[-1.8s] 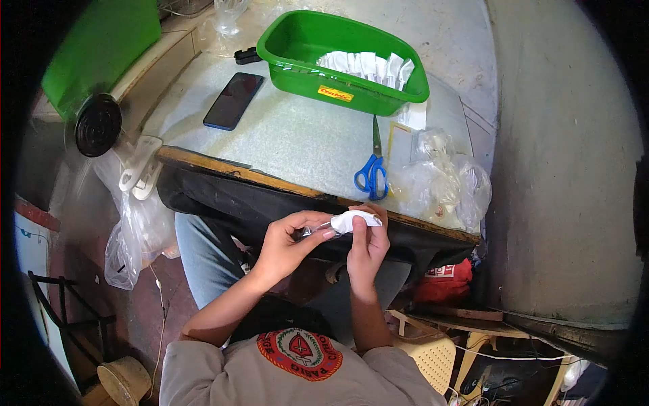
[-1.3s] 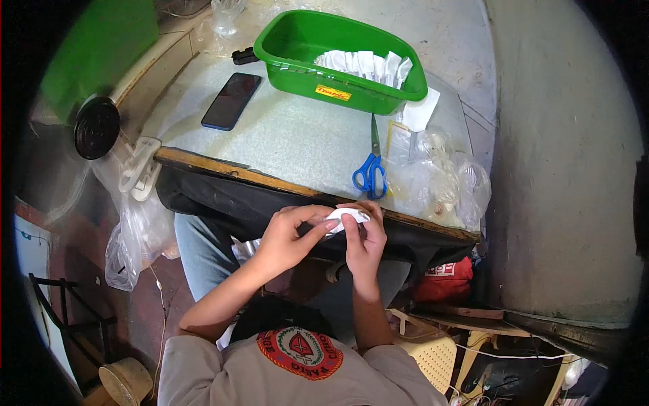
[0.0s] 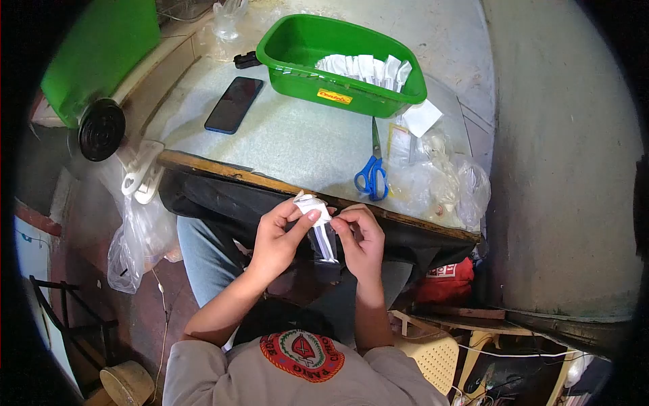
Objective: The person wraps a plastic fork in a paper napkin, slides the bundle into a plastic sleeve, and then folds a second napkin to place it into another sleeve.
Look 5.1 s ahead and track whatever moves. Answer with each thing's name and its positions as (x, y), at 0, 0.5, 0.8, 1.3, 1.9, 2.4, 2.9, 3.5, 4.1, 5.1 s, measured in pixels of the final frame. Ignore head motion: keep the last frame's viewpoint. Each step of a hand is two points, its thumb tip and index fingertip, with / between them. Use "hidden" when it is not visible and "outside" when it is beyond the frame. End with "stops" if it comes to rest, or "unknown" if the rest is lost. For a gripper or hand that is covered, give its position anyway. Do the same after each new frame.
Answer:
napkin-wrapped plastic cutlery in clear sleeve: (317, 223) (319, 223) (318, 224) (317, 225) (318, 227) (319, 227) (321, 227) (325, 231) (325, 221) (310, 251)
left hand: (314, 214)/(321, 207) (317, 216)/(322, 209) (316, 217)/(320, 207) (313, 219)/(316, 207) (315, 224)/(318, 212) (317, 222)/(318, 210) (321, 223)/(321, 210) (327, 229)/(325, 212) stops
right hand: (332, 221)/(338, 220) (332, 228)/(339, 224) (331, 226)/(337, 221) (338, 226)/(343, 222) (338, 226)/(343, 220) (338, 228)/(344, 221) (339, 227)/(344, 226) (334, 219)/(333, 206) (337, 217)/(339, 211) (327, 225)/(329, 218)

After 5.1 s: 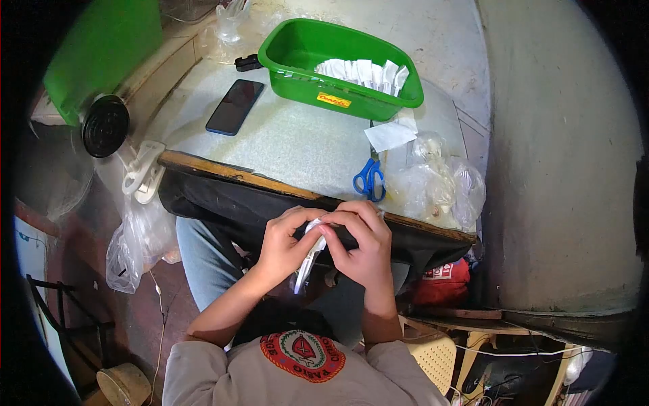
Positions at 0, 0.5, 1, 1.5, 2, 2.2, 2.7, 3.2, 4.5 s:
napkin-wrapped plastic cutlery in clear sleeve: (311, 250) (315, 227) (342, 228) (337, 229) (340, 230) (337, 231) (341, 232) (325, 246) (315, 251)
left hand: (323, 228)/(324, 216) (328, 235)/(331, 210) (304, 270)/(319, 248) (300, 248)/(310, 241) (291, 240)/(304, 239) (286, 236)/(299, 238) (300, 252)/(307, 243) (327, 256)/(337, 225) (322, 256)/(327, 250)
right hand: (328, 224)/(330, 217) (337, 214)/(338, 211) (396, 189)/(399, 187) (400, 209)/(402, 210) (404, 221)/(404, 219) (404, 226)/(405, 225) (383, 217)/(385, 214) (347, 227)/(348, 222) (347, 236)/(346, 228)

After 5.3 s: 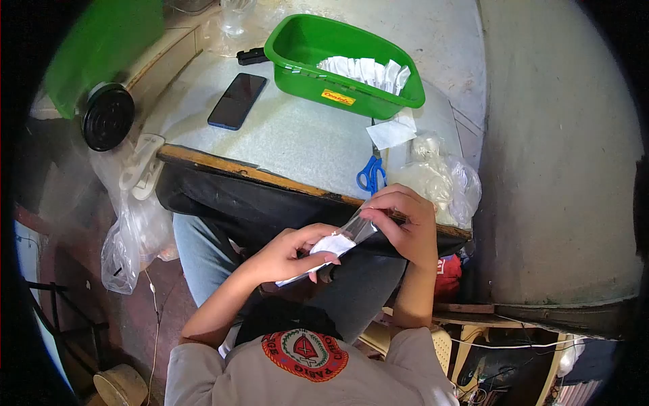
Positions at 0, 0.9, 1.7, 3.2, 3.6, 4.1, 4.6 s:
napkin-wrapped plastic cutlery in clear sleeve: (330, 248) (333, 249) (324, 243) (327, 245) (334, 247) (339, 241) (338, 222)
left hand: (331, 259)/(343, 233) (330, 258)/(335, 242) (323, 252)/(327, 234) (308, 252)/(324, 232) (311, 260)/(326, 245) (316, 243)/(324, 235) (311, 243)/(319, 232)
right hand: (365, 213)/(371, 207) (349, 214)/(365, 205) (337, 254)/(335, 225) (346, 249)/(345, 242) (348, 253)/(343, 245) (345, 245)/(341, 241) (376, 215)/(398, 193)

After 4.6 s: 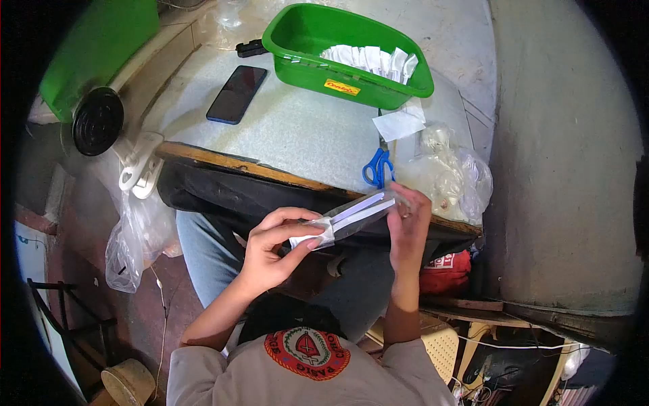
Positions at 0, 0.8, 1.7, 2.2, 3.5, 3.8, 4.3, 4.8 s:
napkin-wrapped plastic cutlery in clear sleeve: (341, 220) (302, 198) (302, 196) (302, 195) (295, 192) (294, 194) (292, 193) (297, 189)
left hand: (311, 242)/(320, 232) (283, 215)/(286, 203) (283, 216)/(286, 203) (283, 212)/(286, 200) (291, 198)/(294, 183) (291, 198)/(295, 183) (289, 194)/(291, 184) (287, 193)/(292, 184)
right hand: (381, 213)/(405, 189) (408, 103)/(402, 106) (415, 86)/(419, 93) (414, 70)/(407, 75) (305, 187)/(307, 179) (301, 189)/(310, 180) (301, 190)/(309, 179) (302, 189)/(317, 175)

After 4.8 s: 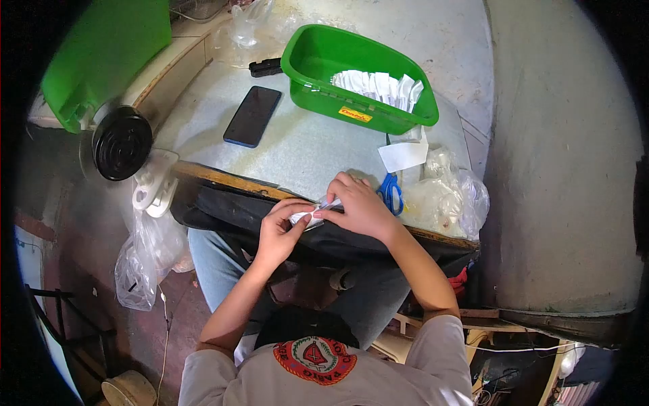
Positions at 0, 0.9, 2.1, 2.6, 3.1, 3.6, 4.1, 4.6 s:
napkin-wrapped plastic cutlery in clear sleeve: (316, 213) (325, 218) (324, 218) (404, 105) (398, 82) (392, 85) stops
white paper napkin: hidden (438, 126) (438, 126) (438, 126) (438, 126) (438, 126) (462, 135) (490, 153)
left hand: (308, 217)/(313, 209) (297, 207)/(312, 199) (331, 211)/(333, 206) (417, 99)/(408, 91) (404, 86)/(393, 84) (442, 135)/(450, 135) (462, 124)/(464, 113) (491, 136)/(484, 135)
right hand: (322, 214)/(336, 200) (338, 226)/(332, 224) (348, 249)/(345, 232) (404, 272)/(408, 275) (400, 275)/(402, 275) stops

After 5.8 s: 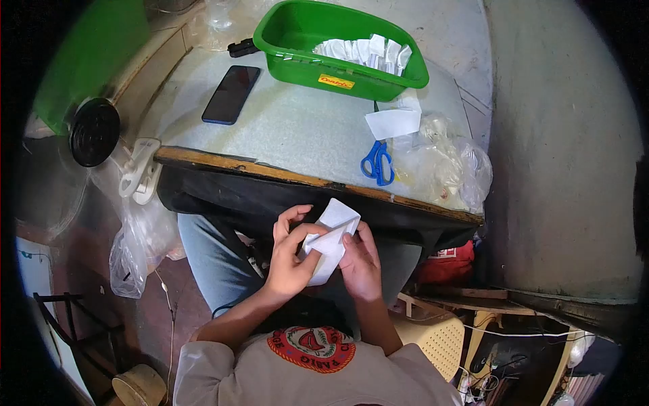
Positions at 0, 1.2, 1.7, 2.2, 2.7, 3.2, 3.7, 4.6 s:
white paper napkin: (331, 241) (320, 260) (324, 261) (325, 262) stops
left hand: (314, 245)/(322, 230) (320, 252)/(319, 240) (323, 253)/(322, 241) (320, 249)/(322, 239) (318, 250)/(321, 241) (319, 251)/(322, 243) (328, 247)/(324, 231) (327, 246)/(328, 226)
right hand: (346, 234)/(343, 221) (335, 239)/(340, 234) (339, 237)/(346, 238) (338, 237)/(350, 240) (337, 235)/(346, 237) (341, 234)/(351, 238) stops

